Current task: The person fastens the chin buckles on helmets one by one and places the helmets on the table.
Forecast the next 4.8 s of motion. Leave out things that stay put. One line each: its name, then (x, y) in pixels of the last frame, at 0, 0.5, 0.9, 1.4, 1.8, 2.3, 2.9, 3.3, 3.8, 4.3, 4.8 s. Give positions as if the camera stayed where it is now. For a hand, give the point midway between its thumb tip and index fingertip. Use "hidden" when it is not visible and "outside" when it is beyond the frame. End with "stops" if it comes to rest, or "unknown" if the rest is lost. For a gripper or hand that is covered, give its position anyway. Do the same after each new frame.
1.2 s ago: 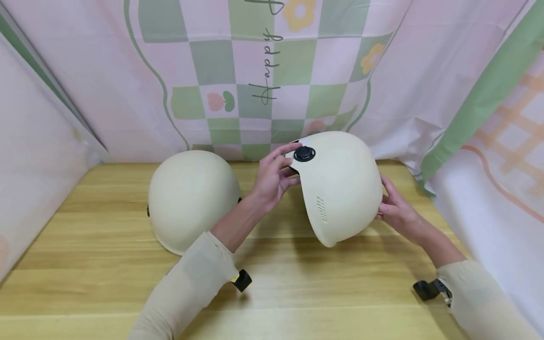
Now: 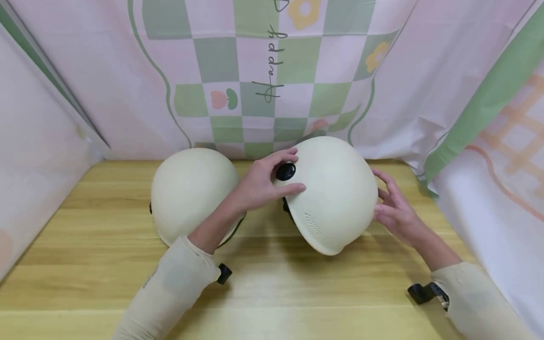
cream helmet: (330, 194) (325, 196) (323, 196) (320, 199) stops
left hand: (312, 172) (313, 179) (313, 182) (311, 188) (308, 191) (304, 196) (302, 194) (285, 182) (242, 173) (202, 175) (185, 181)
right hand: (384, 187) (379, 188) (375, 191) (371, 191) (368, 190) (364, 191) (362, 187) (338, 178) (283, 183) (249, 188) (239, 188)

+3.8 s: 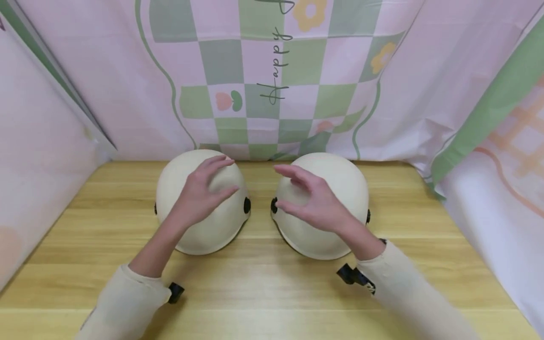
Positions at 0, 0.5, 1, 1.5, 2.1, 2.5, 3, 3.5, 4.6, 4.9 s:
cream helmet: (201, 201) (201, 201) (201, 201) (202, 201) (201, 201) (202, 201) (205, 197) (210, 193) (204, 190) hidden
left hand: (247, 175) (207, 177) (190, 182) (184, 182) (183, 186) (183, 186) (180, 185) (179, 182) (187, 172) unknown
right hand: (287, 185) (254, 189) (243, 189) (243, 190) (242, 189) (242, 189) (242, 185) (245, 177) (234, 170) unknown

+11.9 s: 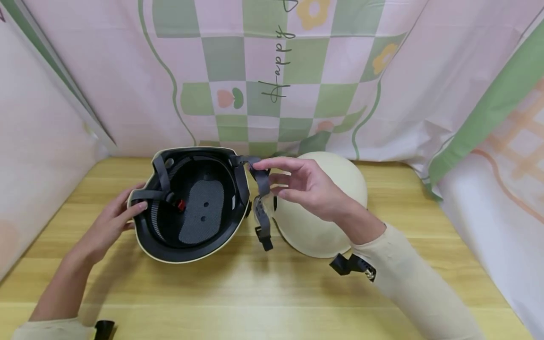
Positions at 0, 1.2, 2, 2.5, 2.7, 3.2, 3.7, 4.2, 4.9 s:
left hand: (157, 193) (156, 192) (165, 193) (178, 196) (181, 195) (184, 195) (192, 195) (192, 198) (190, 191)
right hand: (278, 182) (269, 200) (264, 183) (262, 175) (260, 184) (262, 174) (255, 163) (242, 180) (248, 183)

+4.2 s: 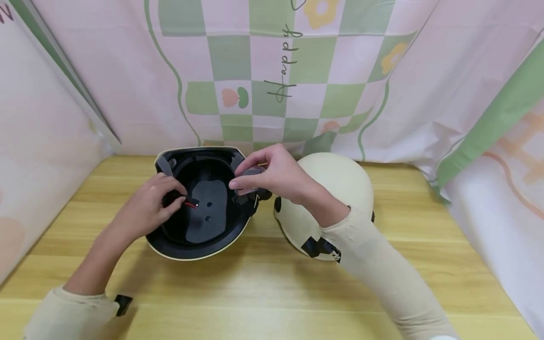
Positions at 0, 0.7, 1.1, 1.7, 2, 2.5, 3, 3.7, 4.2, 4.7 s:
left hand: (196, 198) (194, 191) (196, 189) (198, 186) (199, 186) (197, 184) (191, 181) (189, 182) (192, 185) (192, 185)
right hand: (246, 180) (253, 184) (252, 187) (241, 176) (234, 184) (224, 184) (219, 183) (218, 179) (219, 180) (216, 183)

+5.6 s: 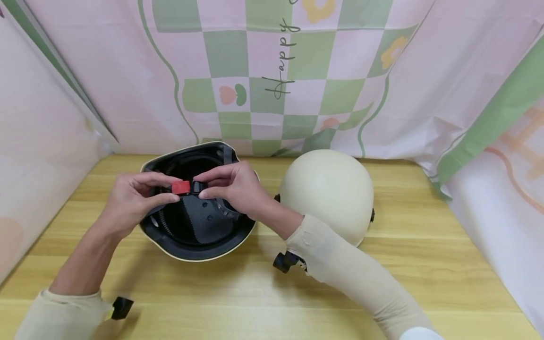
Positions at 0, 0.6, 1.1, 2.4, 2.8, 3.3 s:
left hand: (191, 189) (194, 190) (194, 189) (177, 184) (164, 179) (166, 175)
right hand: (210, 186) (210, 187) (213, 183) (229, 184) (252, 166) (254, 171)

